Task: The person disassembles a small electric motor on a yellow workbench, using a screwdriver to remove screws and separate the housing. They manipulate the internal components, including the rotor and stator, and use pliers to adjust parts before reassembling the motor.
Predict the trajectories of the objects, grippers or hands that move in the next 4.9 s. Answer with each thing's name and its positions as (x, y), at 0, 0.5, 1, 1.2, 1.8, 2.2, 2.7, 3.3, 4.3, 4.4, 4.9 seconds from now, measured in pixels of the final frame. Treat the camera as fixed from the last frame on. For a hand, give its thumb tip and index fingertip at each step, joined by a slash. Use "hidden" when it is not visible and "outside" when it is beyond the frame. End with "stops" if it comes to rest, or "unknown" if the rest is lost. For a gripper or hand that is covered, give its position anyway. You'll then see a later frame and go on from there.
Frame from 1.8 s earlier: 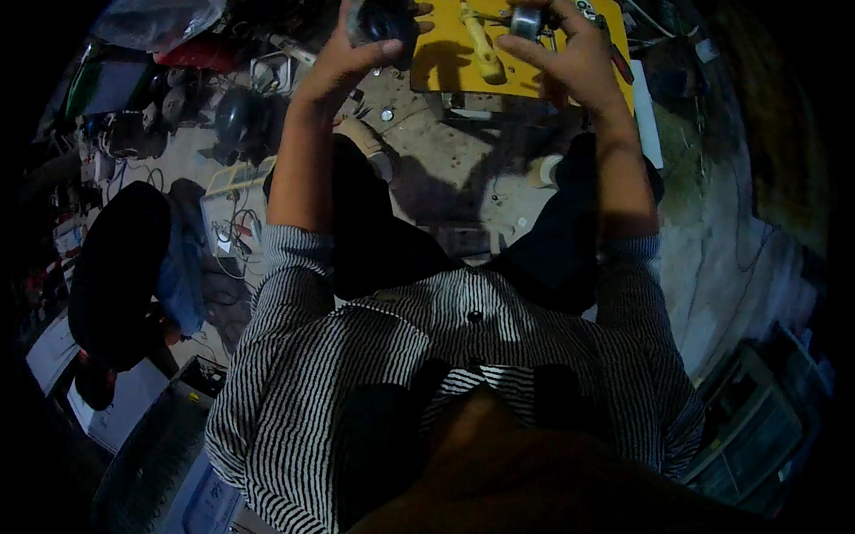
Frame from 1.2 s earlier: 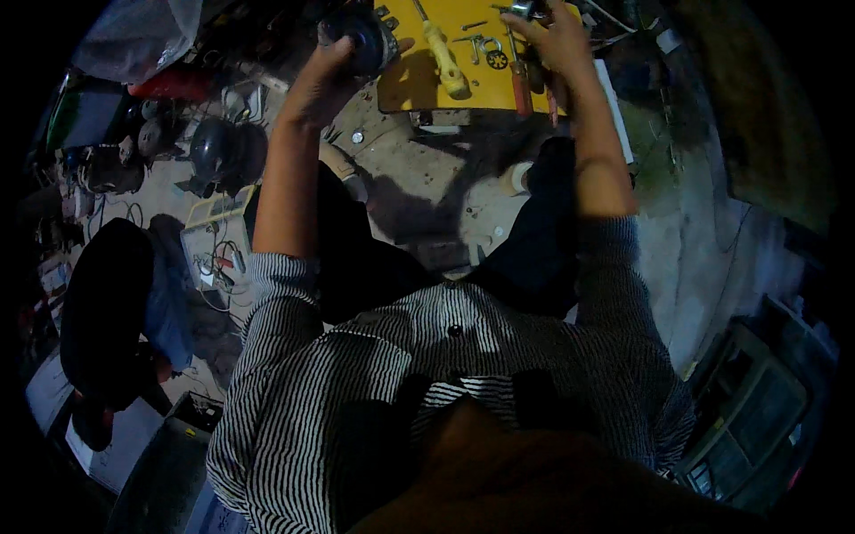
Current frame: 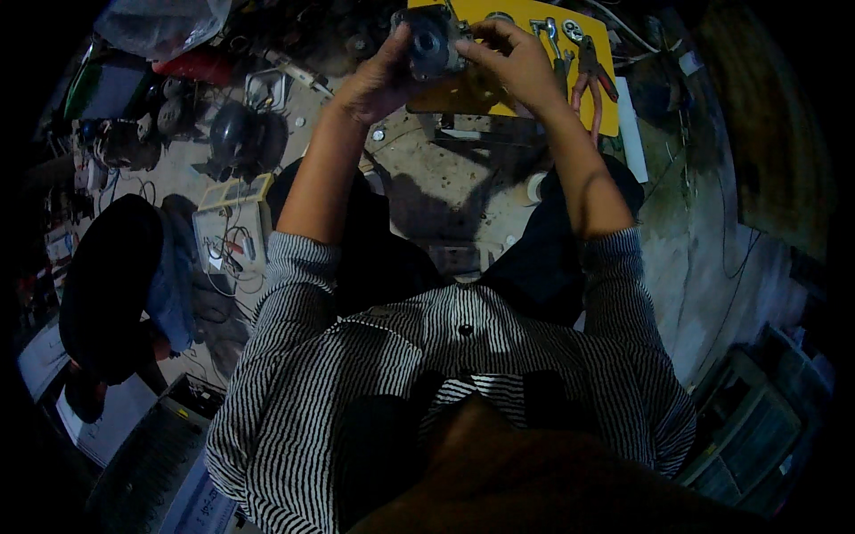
dark metal motor end housing: (432, 43) (440, 35) (441, 38) (449, 41) (453, 47) (434, 41) (391, 21) (386, 23) (407, 14) (402, 15) (421, 22)
yellow-handled screwdriver: (477, 68) (477, 68) (477, 68) (477, 68) (477, 68) (477, 68) (467, 48) (438, 95) (404, 85) (422, 82) (463, 108)
left hand: (398, 23)/(434, 19) (412, 25)/(439, 22) (422, 10)/(447, 18) (431, 27)/(458, 25) (441, 36)/(463, 29) (402, 1)/(447, 14) outside outside outside outside outside
right hand: (457, 49)/(466, 29) (469, 34)/(484, 15) (526, 50)/(533, 40) (513, 44)/(523, 30) (478, 45)/(485, 30) (527, 46)/(537, 40) (460, 70)/(486, 42) (498, 108)/(504, 63) (525, 104)/(509, 51) (530, 104)/(516, 58) (552, 99)/(530, 69)

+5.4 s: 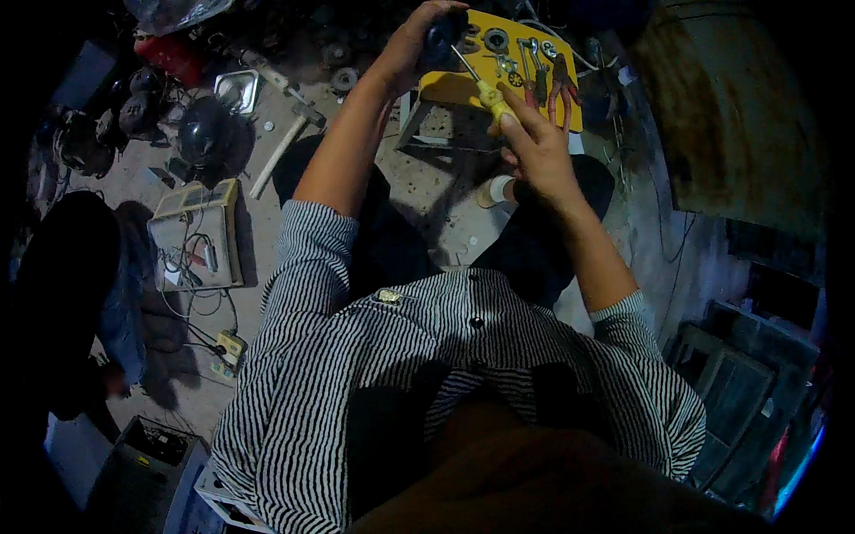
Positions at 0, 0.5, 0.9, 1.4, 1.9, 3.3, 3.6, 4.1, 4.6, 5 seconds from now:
dark metal motor end housing: (442, 39) (428, 38) (433, 36) (427, 41) (432, 47) (448, 47) (451, 46) (455, 48) (456, 49) (443, 44)
yellow-handled screwdriver: (493, 101) (458, 101) (484, 86) (541, 85) (533, 79) (540, 81) (526, 86) (535, 89) (530, 85) (529, 95)
left hand: outside/(467, 10) outside/(438, 5) (398, 3)/(441, 6) (396, 9)/(437, 13) (406, 12)/(441, 20) (427, 9)/(465, 20) (428, 7)/(465, 16) (433, 10)/(474, 20) (436, 7)/(468, 20) (424, 3)/(459, 16)
right hand: (501, 119)/(499, 91) (459, 117)/(468, 81) (485, 103)/(488, 74) (543, 93)/(543, 74) (539, 79)/(535, 62) (541, 86)/(540, 66) (529, 92)/(531, 73) (539, 99)/(538, 78) (528, 96)/(530, 73) (527, 101)/(531, 83)

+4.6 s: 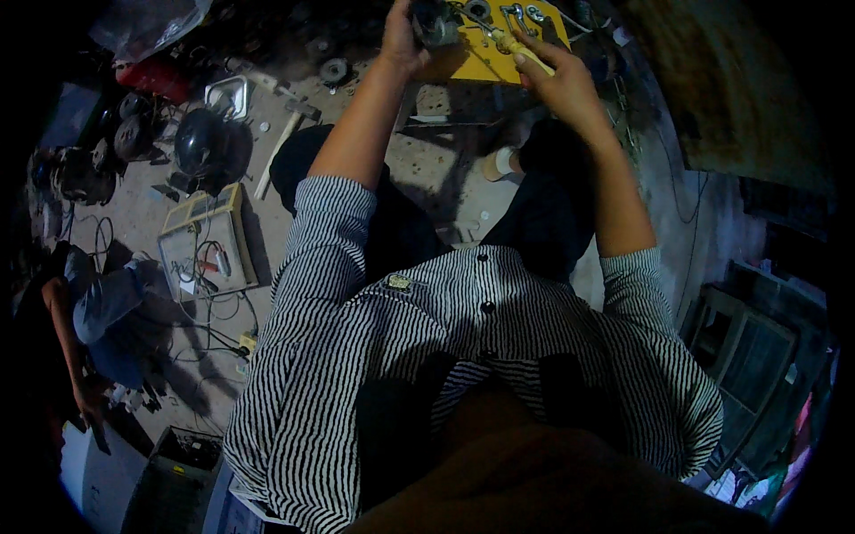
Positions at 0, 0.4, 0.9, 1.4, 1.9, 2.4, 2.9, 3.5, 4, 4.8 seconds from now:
yellow-handled screwdriver: (516, 48) (517, 59) (534, 66) (513, 66) (507, 63) (513, 66) (517, 63) (523, 49) (522, 54) (525, 60)
left hand: outside outside outside outside outside outside outside stops
right hand: (515, 59)/(514, 37) (516, 66)/(518, 47) (536, 75)/(536, 52) (514, 77)/(512, 53) (509, 75)/(505, 52) (510, 75)/(508, 54) (520, 80)/(520, 52) (541, 73)/(531, 41) (541, 76)/(533, 47) (533, 79)/(531, 49)

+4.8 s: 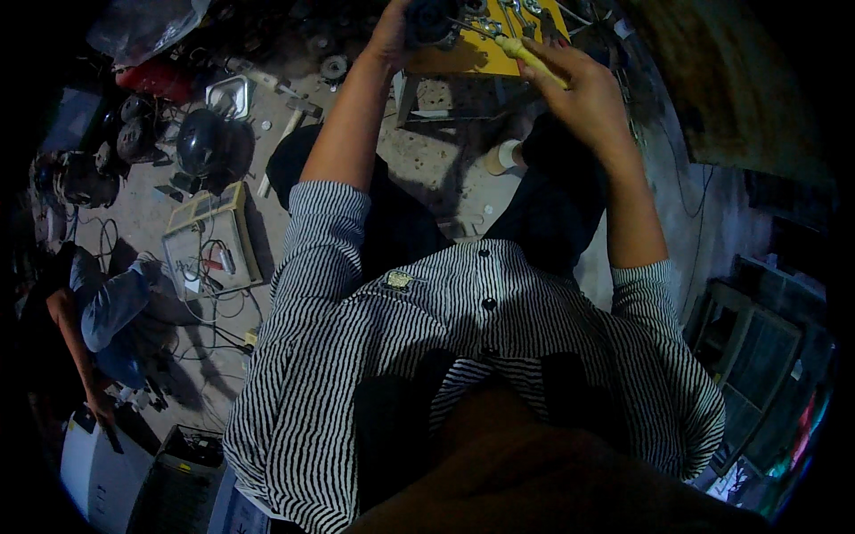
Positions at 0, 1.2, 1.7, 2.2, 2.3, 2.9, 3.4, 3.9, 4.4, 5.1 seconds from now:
dark metal motor end housing: (432, 21) (430, 21) (439, 22) (443, 31) (442, 30) (418, 22) (416, 22) (415, 18) (414, 18) (421, 28)
yellow-handled screwdriver: (521, 53) (511, 56) (503, 30) (469, 27) (468, 26) (514, 17) (535, 15) (512, 49) (506, 69) (508, 76)
left hand: outside outside outside outside/(474, 2) outside/(468, 6) outside outside outside outside outside/(436, 6)
right hand: (529, 72)/(527, 43) (520, 74)/(518, 45) (485, 55)/(497, 46) (453, 49)/(473, 34) (450, 50)/(472, 36) (492, 31)/(510, 25) (519, 23)/(535, 16) (523, 69)/(523, 39) (517, 91)/(515, 60) (531, 83)/(514, 76)

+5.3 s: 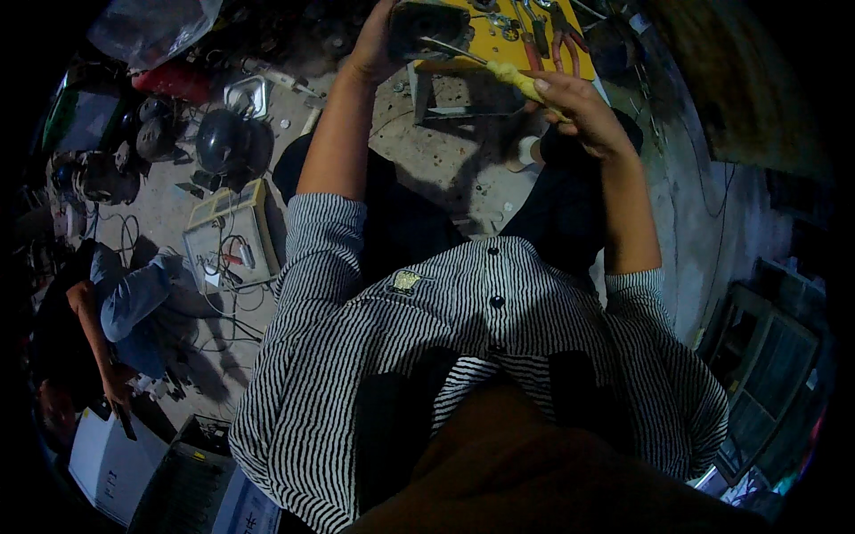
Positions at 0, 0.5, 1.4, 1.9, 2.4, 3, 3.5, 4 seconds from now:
dark metal motor end housing: (427, 28) (419, 23) (423, 14) (448, 31) (426, 27) (390, 13) (365, 9) (395, 8)
yellow-handled screwdriver: (514, 76) (517, 72) (491, 72) (524, 81) (546, 96) (528, 130) (612, 40) (602, 30)
left hand: outside/(442, 10) outside outside outside/(461, 1) outside outside outside outside
right hand: (535, 84)/(520, 77) (531, 84)/(523, 64) (502, 93)/(504, 64) (532, 102)/(534, 76) (557, 116)/(555, 88) (541, 140)/(538, 115) (611, 46)/(599, 38) (583, 23)/(579, 24)

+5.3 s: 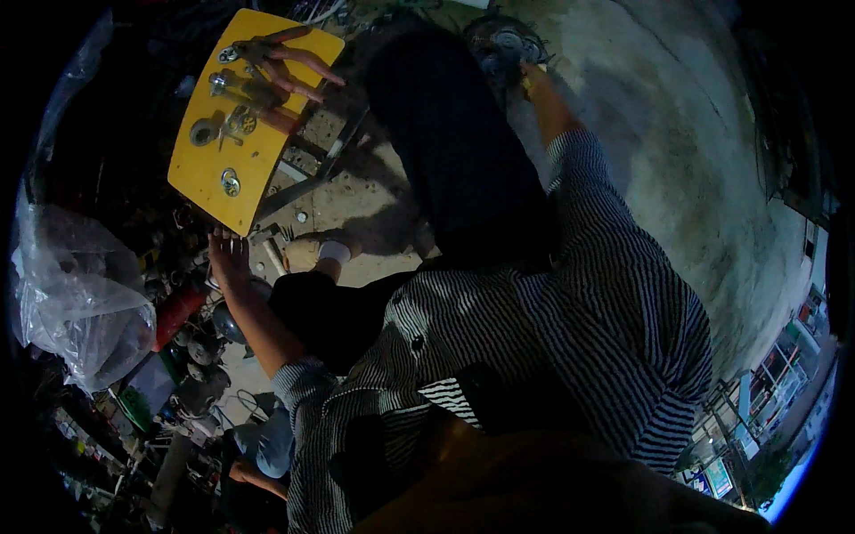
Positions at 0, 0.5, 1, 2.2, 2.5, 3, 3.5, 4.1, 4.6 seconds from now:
thick silver metal ring: (203, 132) (203, 132) hidden (210, 198) (216, 187) (242, 174) outside (360, 16) hidden
yellow-handled screwdriver: (526, 83) (522, 37) (199, 177) (180, 223) (186, 217) (182, 216) (174, 273) (175, 280) (170, 274)
left hand: (206, 234)/(218, 223) (195, 227)/(196, 219) (218, 191)/(208, 171) (182, 214)/(187, 194) (186, 208)/(190, 190) (200, 203)/(200, 191) (180, 248)/(183, 237) (187, 245)/(183, 233) (177, 249)/(179, 248)
right hand: (519, 83)/(520, 88) (518, 15)/(512, 19) (190, 176)/(190, 152) (195, 184)/(194, 195) (206, 174)/(199, 181) (229, 157)/(226, 163) outside (389, 24)/(380, 10) (263, 16)/(272, 6)

